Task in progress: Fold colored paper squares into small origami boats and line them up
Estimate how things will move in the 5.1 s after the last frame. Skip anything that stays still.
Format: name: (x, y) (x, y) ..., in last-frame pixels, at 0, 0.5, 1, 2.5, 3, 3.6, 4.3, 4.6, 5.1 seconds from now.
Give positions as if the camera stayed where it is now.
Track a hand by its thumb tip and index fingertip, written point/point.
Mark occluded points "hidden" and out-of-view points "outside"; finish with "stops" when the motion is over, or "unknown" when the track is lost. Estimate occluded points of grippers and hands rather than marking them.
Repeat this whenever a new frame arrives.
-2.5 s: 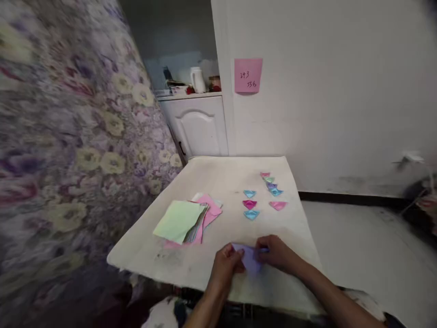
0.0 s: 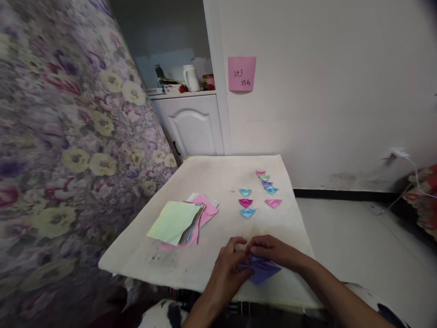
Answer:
purple origami paper: (260, 268) (252, 261) (247, 267) (243, 247) (245, 253) (245, 255) (241, 241) (240, 243) (238, 248)
left hand: (249, 272)/(251, 269) (242, 264)/(242, 262) (247, 262)/(241, 261) (249, 255)/(251, 242) (251, 262)/(255, 248) (253, 262)/(258, 250) (243, 240)/(244, 246) (241, 241)/(242, 244) (241, 252)/(241, 239)
right hand: (251, 252)/(249, 259) (257, 271)/(249, 254) (254, 259)/(251, 253) (254, 247)/(253, 246) (253, 250)/(248, 249) (253, 252)/(250, 255) (250, 246)/(245, 251) (248, 254)/(240, 253) (247, 252)/(238, 254)

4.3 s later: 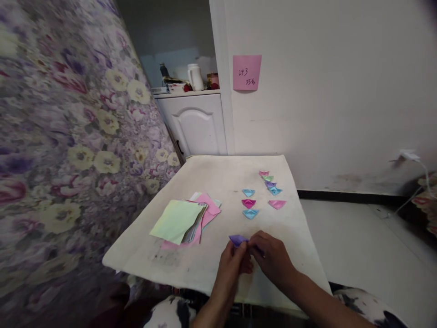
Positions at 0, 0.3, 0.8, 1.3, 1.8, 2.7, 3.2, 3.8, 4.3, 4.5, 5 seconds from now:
purple origami paper: (243, 242) (242, 244) (240, 249) (246, 253) (247, 259) (252, 248) (249, 244) (245, 241) (247, 245) stops
left hand: (246, 241)/(247, 247) (243, 242)/(245, 245) (244, 253)/(243, 239) (242, 260)/(248, 243) (241, 260)/(248, 251) (248, 252)/(251, 246) (247, 246)/(247, 254) (244, 245)/(249, 245) (252, 254)/(253, 249) (251, 252)/(253, 250) (240, 240)/(246, 246)
right hand: (253, 248)/(248, 252) (251, 255)/(243, 254) (249, 254)/(241, 255) (257, 247)/(251, 238) (256, 249)/(254, 251) (260, 246)/(256, 247) (255, 244)/(256, 243) (248, 249)/(249, 242) (251, 246)/(253, 233) (250, 248)/(252, 241) (251, 242)/(258, 245)

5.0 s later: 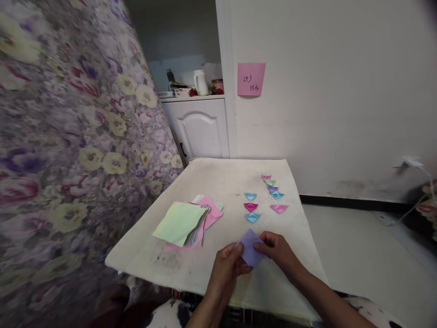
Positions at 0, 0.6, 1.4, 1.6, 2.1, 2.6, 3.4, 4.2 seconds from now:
left hand: (244, 243)/(250, 249) (250, 250)/(251, 251) (249, 246)/(250, 244) (249, 247)/(249, 248) (253, 249)/(252, 253) (251, 249)/(252, 248) (253, 250)/(253, 254) (256, 251)/(253, 259)
right hand: (255, 245)/(261, 249) (255, 246)/(261, 251) (254, 246)/(258, 247) (258, 242)/(258, 235) (259, 245)/(258, 243) (260, 248)/(258, 249) (259, 247)/(257, 241) (263, 245)/(258, 236)

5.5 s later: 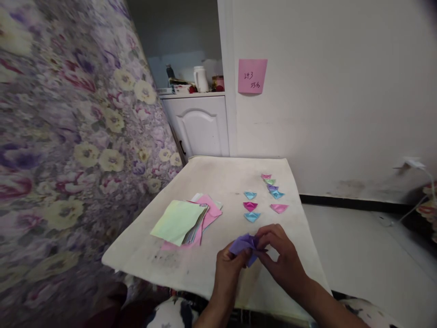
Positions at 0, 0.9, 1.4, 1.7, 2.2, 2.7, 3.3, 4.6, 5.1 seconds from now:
purple origami paper: (245, 247) (246, 246) (244, 243) (242, 243) (251, 250) (255, 252) (255, 257) (249, 249) (244, 247)
left hand: (251, 249)/(252, 245) (249, 251)/(253, 251) (243, 245)/(252, 241) (249, 253)/(250, 241) (258, 259)/(255, 249) (258, 260)/(257, 248) (257, 260)/(250, 242) (256, 257)/(248, 255) (251, 251)/(248, 247)
right hand: (259, 248)/(262, 253) (259, 252)/(251, 254) (259, 258)/(244, 255) (257, 255)/(247, 253) (252, 244)/(254, 245) (254, 242)/(256, 250) (253, 251)/(252, 254) (256, 251)/(258, 250) (259, 249)/(251, 248)

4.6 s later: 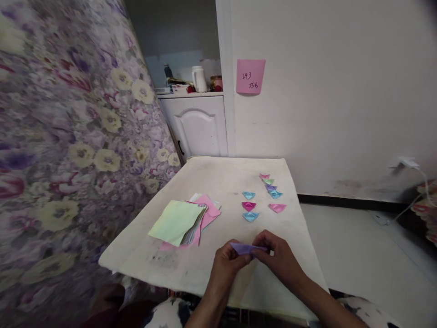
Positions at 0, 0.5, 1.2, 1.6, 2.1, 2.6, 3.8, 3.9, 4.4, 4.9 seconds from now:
purple origami paper: (247, 249) (242, 247) (242, 249) (244, 251) (246, 251) (249, 249) (253, 259) (254, 262) (254, 264) (251, 259)
left hand: (254, 256)/(246, 255) (249, 251)/(246, 247) (252, 255)/(250, 250) (254, 258)/(252, 253) (254, 258)/(248, 248) (250, 259)/(244, 231) (244, 266)/(254, 257) (244, 267)/(254, 260) (242, 269)/(256, 256) (244, 263)/(249, 235)
right hand: (253, 251)/(256, 250) (257, 249)/(249, 248) (255, 253)/(247, 252) (255, 254)/(248, 257) (255, 258)/(249, 257) (255, 257)/(252, 259) (256, 249)/(259, 264) (255, 251)/(257, 265) (255, 257)/(251, 252) (254, 257)/(253, 259)

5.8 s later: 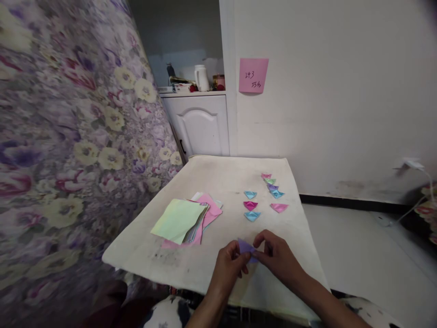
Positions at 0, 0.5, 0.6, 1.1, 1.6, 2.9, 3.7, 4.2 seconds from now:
left hand: (253, 253)/(248, 256) (251, 252)/(248, 254) (252, 252)/(249, 253) (252, 251)/(253, 248) (242, 242)/(249, 243) (250, 248)/(252, 243) (249, 247)/(255, 242) (249, 248)/(252, 248)
right hand: (255, 254)/(256, 249) (256, 252)/(256, 249) (256, 252)/(256, 251) (257, 251)/(254, 254) (260, 244)/(253, 247) (261, 254)/(255, 257) (258, 252)/(253, 256) (255, 252)/(253, 256)

